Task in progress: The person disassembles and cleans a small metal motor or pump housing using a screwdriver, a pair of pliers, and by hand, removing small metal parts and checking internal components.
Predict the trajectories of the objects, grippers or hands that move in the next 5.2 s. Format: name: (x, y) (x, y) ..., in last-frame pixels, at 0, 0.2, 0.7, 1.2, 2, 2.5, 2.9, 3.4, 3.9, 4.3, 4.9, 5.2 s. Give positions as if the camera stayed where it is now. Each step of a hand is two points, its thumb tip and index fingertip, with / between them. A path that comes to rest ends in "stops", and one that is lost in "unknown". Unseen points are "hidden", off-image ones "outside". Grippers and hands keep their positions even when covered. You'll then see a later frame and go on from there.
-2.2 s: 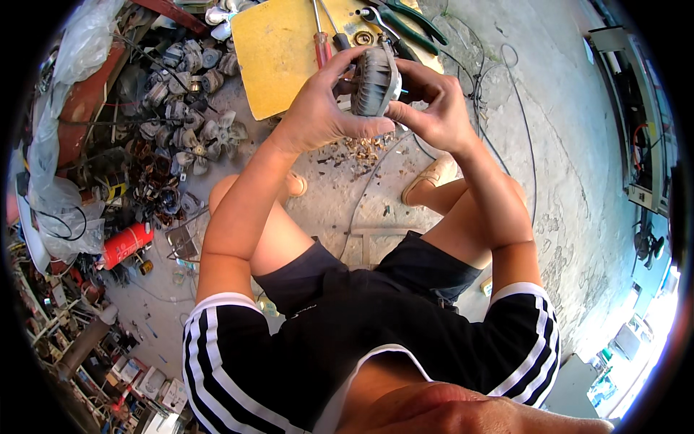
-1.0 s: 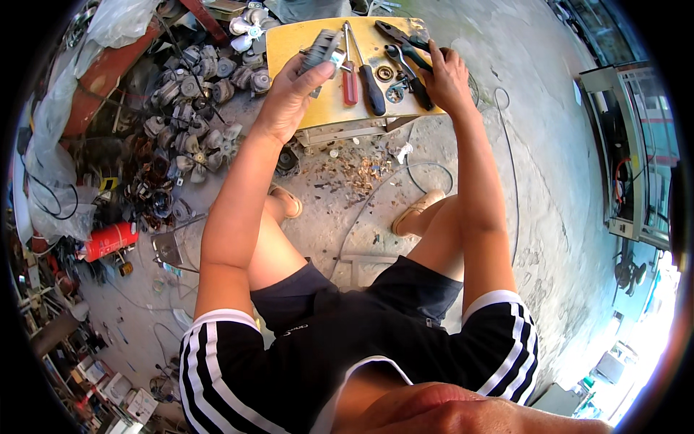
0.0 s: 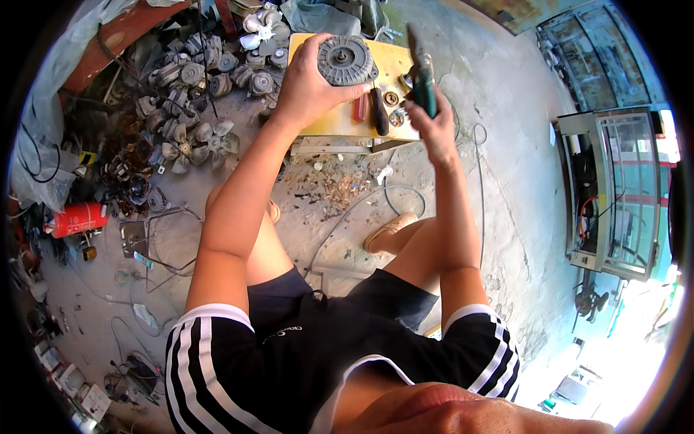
gray finned metal motor housing: (345, 61) (351, 59) (344, 62) (355, 65) (356, 74) (360, 71) (361, 70) (341, 66) (345, 104) (330, 121) (340, 134) (336, 127)
green-handled pliers: (422, 76) (393, 83) (365, 84) (378, 77) (371, 105) (401, 92) (387, 91) (440, 125) (446, 212) (423, 219) (390, 174) (358, 171)
left hand: (364, 87)/(333, 38) (368, 85)/(336, 33) (362, 90)/(333, 38) (365, 92)/(337, 42) (366, 99)/(348, 48) (364, 96)/(343, 47) (362, 94)/(344, 48) (357, 86)/(338, 63) (349, 117)/(341, 103) (336, 151)/(324, 96) (341, 159)/(336, 108) (344, 155)/(333, 99)
right hand: (410, 103)/(417, 79) (395, 122)/(404, 77) (401, 120)/(402, 64) (401, 115)/(416, 60) (402, 128)/(407, 78) (415, 118)/(427, 68) (400, 120)/(412, 69) (413, 149)/(452, 103) (407, 218)/(435, 181) (391, 227)/(415, 193) (373, 192)/(398, 142) (365, 188)/(375, 140)

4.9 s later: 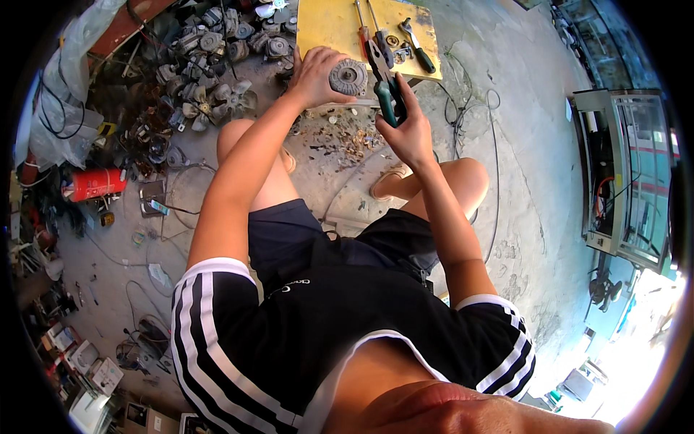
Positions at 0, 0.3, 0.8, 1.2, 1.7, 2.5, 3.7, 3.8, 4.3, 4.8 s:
green-handled pliers: (386, 85) (364, 89) (382, 78) (381, 111) (367, 115) (347, 107) (348, 105) (349, 105) (356, 106) (362, 76)
left hand: (350, 100)/(344, 55) (352, 96)/(340, 47) (355, 96)/(343, 48) (354, 95)/(343, 48) (351, 92)/(342, 49) (351, 90)/(342, 50) (347, 86)/(340, 47) (347, 85)/(341, 47) (349, 90)/(342, 47) (359, 92)/(343, 46)
right hand: (378, 120)/(399, 75) (371, 121)/(379, 76) (375, 117)/(391, 94) (380, 127)/(364, 122) (360, 131)/(347, 123) (348, 121)/(322, 115) (360, 111)/(324, 112) (359, 111)/(324, 111) (348, 122)/(341, 117) (364, 111)/(370, 68)

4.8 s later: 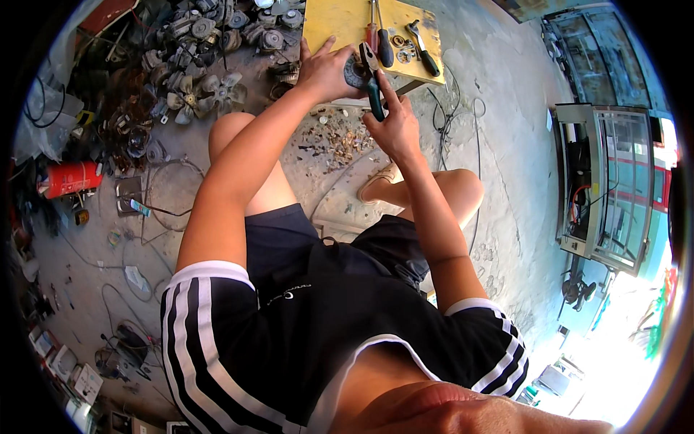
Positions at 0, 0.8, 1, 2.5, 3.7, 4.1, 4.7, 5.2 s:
green-handled pliers: (372, 80) (401, 63) (382, 85) (382, 99) (428, 65) (426, 67) (457, 97) (479, 80)
left hand: (365, 96)/(352, 47) (362, 95)/(351, 45) (363, 95)/(352, 46) (361, 96)/(354, 48) (356, 96)/(353, 51) (356, 96)/(352, 50) (358, 94)/(352, 50) (348, 100)/(351, 59)
right hand: (370, 117)/(381, 73) (391, 108)/(407, 63) (385, 121)/(391, 75) (395, 120)/(408, 76) (412, 102)/(438, 62) (408, 104)/(432, 61) (429, 114)/(468, 92) (467, 70)/(484, 75)

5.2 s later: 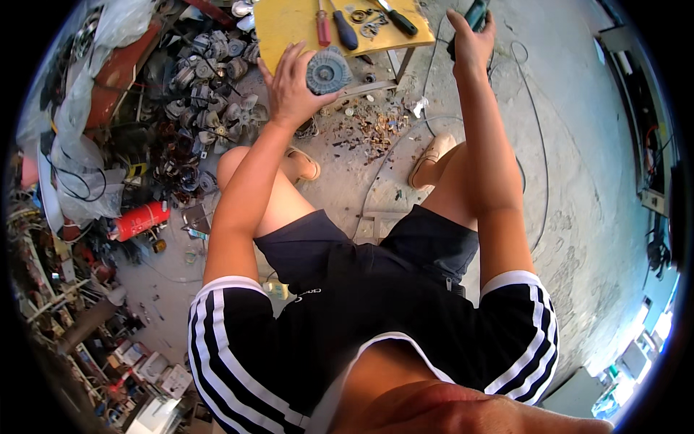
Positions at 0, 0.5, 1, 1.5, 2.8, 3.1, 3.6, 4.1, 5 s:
gray finned metal motor housing: (327, 73) (345, 118) (353, 127) (370, 134) outside outside (266, 7) (279, 1) (271, 5)
green-handled pliers: (473, 18) (483, 58) (487, 42) (453, 6) outside stops
black-handled screwdriver: (344, 27) (344, 27) (344, 27) (344, 27) (355, 19) outside (352, 15) (353, 26) (333, 41)
small metal ring: hidden hidden hidden hidden outside outside (264, 8) (277, 1) (266, 6)
left hand: (342, 93)/(321, 53) (345, 105)/(350, 121) (363, 128)/(334, 131) (376, 139)/(360, 132) outside outside (219, 4)/outside outside outside
right hand: (455, 12)/(485, 11) (491, 10)/(500, 15) (487, 8)/(493, 14) (431, 21)/(459, 2) (353, 28)/(376, 32) (377, 10)/(384, 13) (372, 31)/(365, 19) (376, 39)/(365, 28) (355, 46)/(340, 44)

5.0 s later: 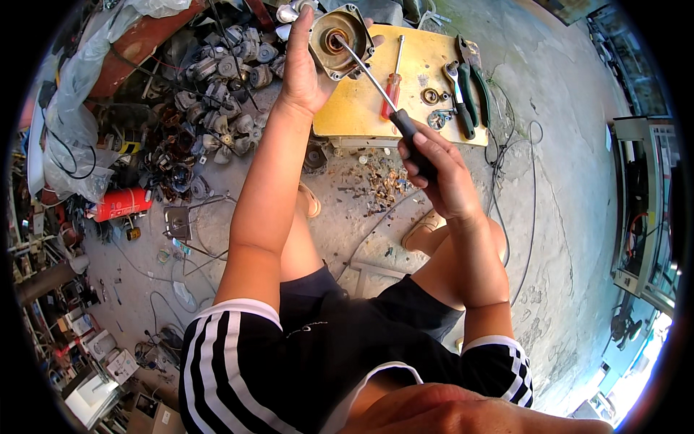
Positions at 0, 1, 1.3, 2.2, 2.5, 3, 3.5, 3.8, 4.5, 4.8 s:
gray finned metal motor housing: (340, 42) (356, 47) (356, 50) (330, 41) (342, 43) (355, 45) (367, 46) (365, 49) (357, 58) (383, 70)
black-handled screwdriver: (398, 117) (400, 130) (397, 131) (401, 121) (401, 123) (404, 123) (396, 123) (400, 108) (472, 130) (491, 151)
small metal ring: (335, 41) (349, 47) (349, 50) (327, 43) (337, 45) (347, 46) (355, 48) (356, 47) (415, 63) (441, 102)
round pronged metal retaining clip: hidden hidden hidden hidden hidden hidden hidden hidden (351, 58) (378, 70)
left hand: (294, 10)/(345, 5) (314, 18)/(369, 20) (330, 20)/(375, 21) (286, 13)/(342, 10) (299, 13)/(355, 8) (312, 14)/(367, 10) (341, 20)/(372, 14) (338, 19)/(370, 21) (327, 19)/(374, 28) (358, 27)/(403, 46)
right hand: (419, 133)/(399, 117) (416, 138)/(389, 111) (403, 140)/(389, 111) (406, 132)/(392, 113) (414, 123)/(388, 113) (417, 129)/(389, 114) (394, 135)/(389, 104) (401, 132)/(401, 98) (475, 148)/(476, 124) (494, 162)/(497, 146)

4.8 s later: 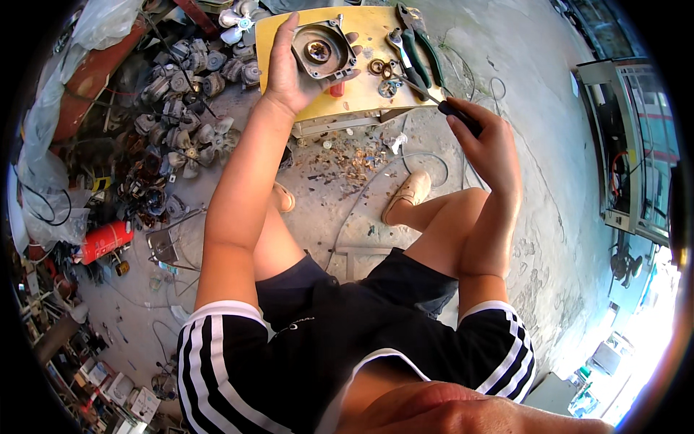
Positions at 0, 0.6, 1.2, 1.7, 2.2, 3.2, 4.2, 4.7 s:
gray finned metal motor housing: (323, 50) (357, 51) (322, 39) (312, 42) (321, 49) (316, 50) (310, 42) (336, 56)
black-handled screwdriver: (447, 107) (455, 79) (433, 57) (420, 64) (422, 70) (411, 82) (428, 65) (433, 65)
round pronged metal retaining clip: (318, 51) (351, 52) (318, 39) (309, 40) (317, 47) (315, 50) (333, 27) (361, 45)
left hand: (290, 14)/(340, 23) (327, 16)/(372, 25) (274, 7)/(343, 7) (267, 7)/(328, 6) (289, 15)/(336, 19) (287, 8)/(334, 15) (275, 6)/(327, 8) (309, 15)/(354, 27)
right hand: (453, 118)/(453, 102) (469, 90)/(469, 73) (465, 59)/(459, 56) (455, 61)/(444, 59) (449, 67)/(441, 65) (420, 90)/(413, 80) (439, 73)/(432, 65) (409, 63)/(413, 68)

